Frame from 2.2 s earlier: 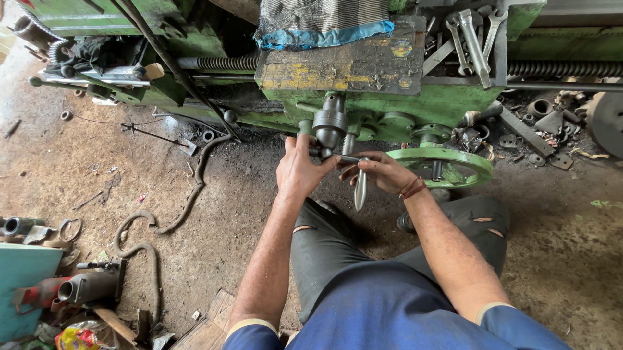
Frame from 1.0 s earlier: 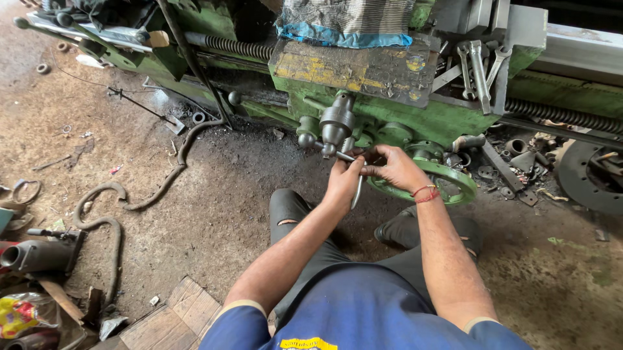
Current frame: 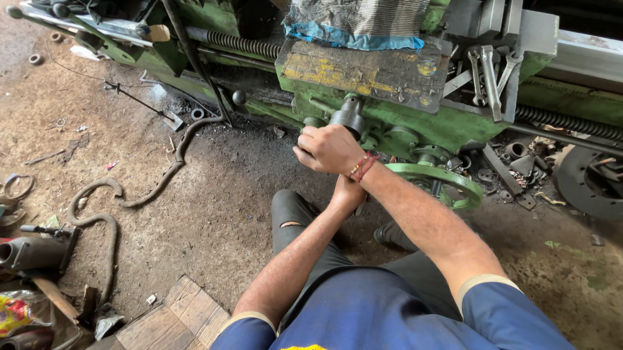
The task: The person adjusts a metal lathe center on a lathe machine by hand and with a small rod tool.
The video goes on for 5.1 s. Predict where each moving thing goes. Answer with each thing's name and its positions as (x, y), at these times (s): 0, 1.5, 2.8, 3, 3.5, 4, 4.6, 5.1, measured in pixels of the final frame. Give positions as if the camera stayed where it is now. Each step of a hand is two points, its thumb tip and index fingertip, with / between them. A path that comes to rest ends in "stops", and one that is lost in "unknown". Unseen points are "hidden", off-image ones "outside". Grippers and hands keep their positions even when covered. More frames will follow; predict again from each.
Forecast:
left hand: (372, 173)/(370, 169) (366, 168)/(365, 157) (360, 172)/(352, 155) stops
right hand: (297, 153)/(309, 149) (303, 144)/(323, 133) (309, 152)/(326, 145) stops

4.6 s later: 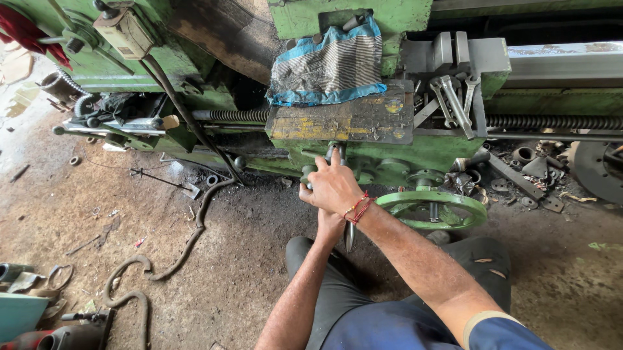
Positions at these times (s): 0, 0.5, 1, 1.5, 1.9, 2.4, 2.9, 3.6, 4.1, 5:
right hand: (304, 189)/(317, 182) (301, 189)/(316, 182) (304, 189)/(320, 185) (306, 191)/(321, 184) (307, 190)/(322, 185) (308, 190)/(323, 186) (309, 189)/(325, 187) stops

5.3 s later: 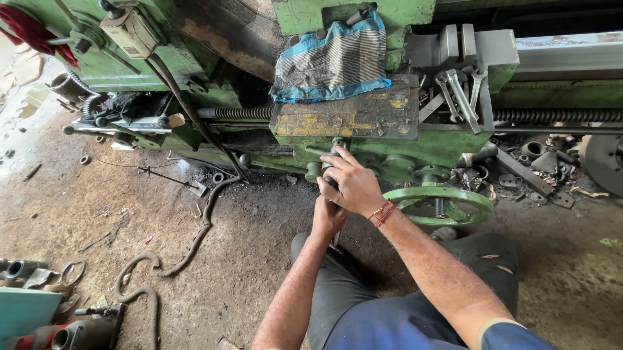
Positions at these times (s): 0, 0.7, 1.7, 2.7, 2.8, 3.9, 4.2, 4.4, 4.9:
left hand: (350, 199)/(345, 187) (349, 199)/(345, 193) (349, 195)/(343, 189) (343, 198)/(338, 188) (343, 198)/(337, 188) (341, 197)/(336, 189) (343, 197)/(336, 190) (345, 196)/(338, 186) (339, 198)/(333, 189)
right hand: (318, 183)/(331, 182) (320, 182)/(330, 180) (328, 180)/(333, 178) (329, 182)/(331, 179) (329, 182)/(330, 179) (336, 182)/(334, 182) stops

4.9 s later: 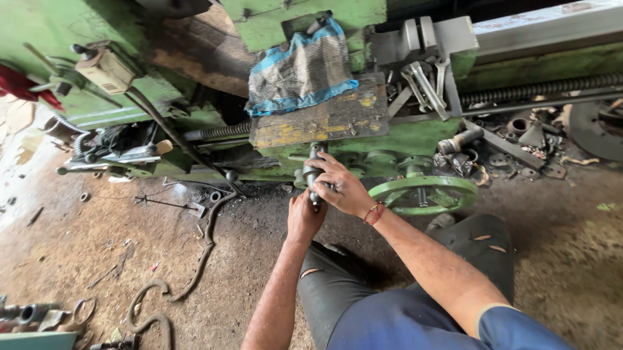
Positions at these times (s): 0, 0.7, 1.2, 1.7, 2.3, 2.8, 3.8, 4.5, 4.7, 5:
left hand: (324, 202)/(316, 194) (322, 205)/(316, 193) (321, 206)/(314, 193) (319, 204)/(312, 195) (319, 210)/(311, 196) (305, 207)/(303, 199) (314, 199)/(310, 205) (313, 199)/(307, 205) stops
right hand: (317, 188)/(314, 189) (312, 187)/(324, 171) (316, 190)/(310, 160) (316, 189)/(319, 151) (317, 190)/(317, 155) stops

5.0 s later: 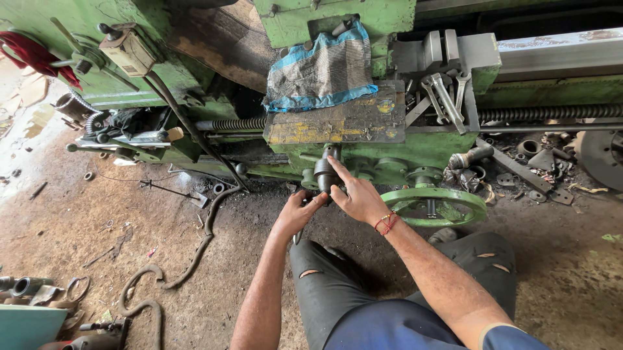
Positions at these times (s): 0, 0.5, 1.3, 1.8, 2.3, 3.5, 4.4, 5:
left hand: (324, 196)/(315, 201) (326, 196)/(313, 198) (328, 196)/(307, 195) stops

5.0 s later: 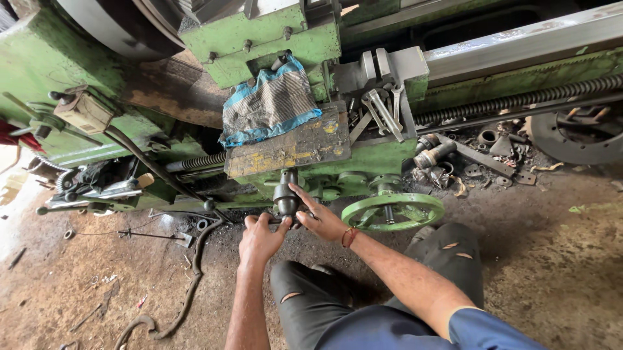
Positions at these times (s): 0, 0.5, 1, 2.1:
right hand: (300, 216)/(293, 184) (300, 213)/(304, 180) (299, 215)/(295, 202) (300, 221)/(295, 231)

